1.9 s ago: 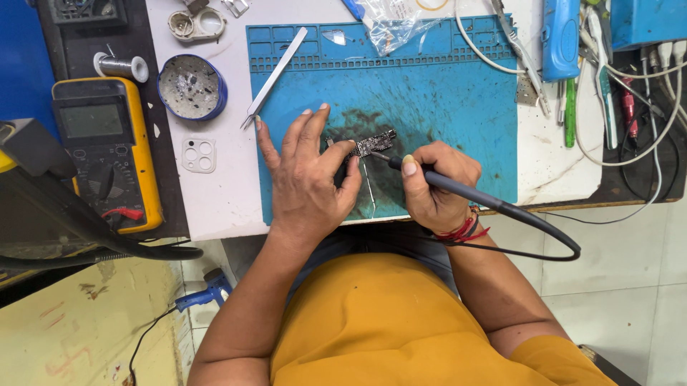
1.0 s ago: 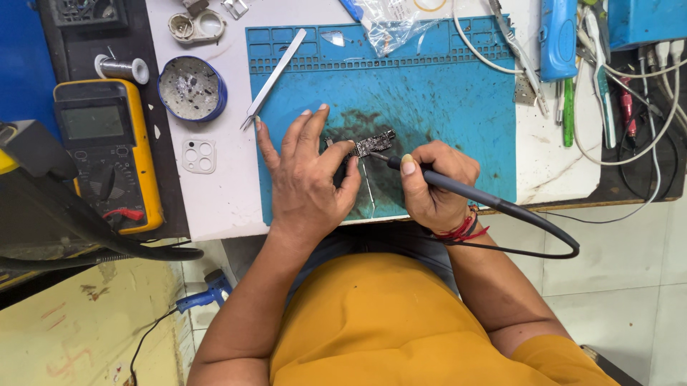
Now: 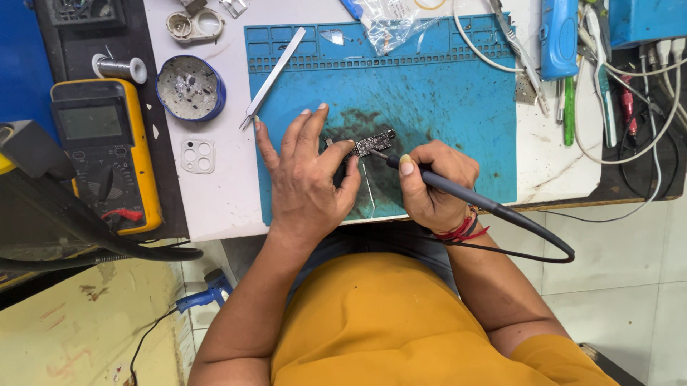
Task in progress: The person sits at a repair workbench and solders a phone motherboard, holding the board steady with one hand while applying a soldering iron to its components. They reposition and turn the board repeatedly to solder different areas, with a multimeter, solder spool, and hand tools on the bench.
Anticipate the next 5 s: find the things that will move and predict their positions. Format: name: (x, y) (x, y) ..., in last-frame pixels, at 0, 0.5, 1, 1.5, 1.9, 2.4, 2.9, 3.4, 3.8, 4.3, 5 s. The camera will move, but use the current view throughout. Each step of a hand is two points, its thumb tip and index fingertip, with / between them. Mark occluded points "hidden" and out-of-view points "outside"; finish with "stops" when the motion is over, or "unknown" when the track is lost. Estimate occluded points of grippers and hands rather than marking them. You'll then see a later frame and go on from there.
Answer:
soldering iron with dark grey handle: (450, 187) (449, 188) (438, 178) (458, 175) (456, 183) (451, 183) stops
right hand: (406, 155)/(414, 166) (406, 157)/(414, 167) (402, 149)/(415, 141) (419, 150)/(423, 141) (415, 157)/(416, 162) (409, 157)/(413, 163) stops

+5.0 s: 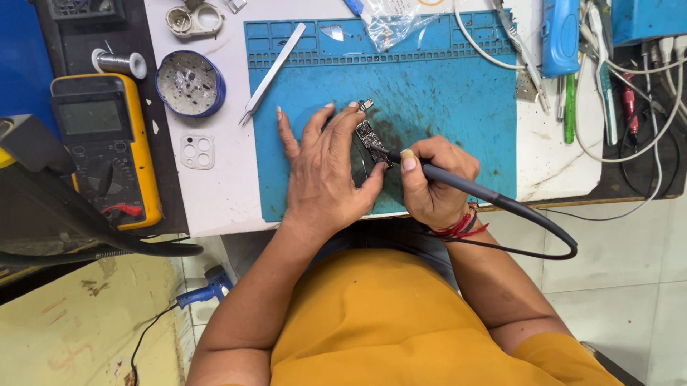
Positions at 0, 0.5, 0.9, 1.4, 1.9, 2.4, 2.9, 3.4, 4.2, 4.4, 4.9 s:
left hand: (381, 170)/(359, 116) (381, 169)/(359, 117) (381, 169)/(359, 116) (380, 168)/(359, 116) (380, 168)/(358, 117) (361, 153)/(338, 93) (254, 52)/(235, 11) (361, 155)/(338, 107) (379, 169)/(355, 110) stops

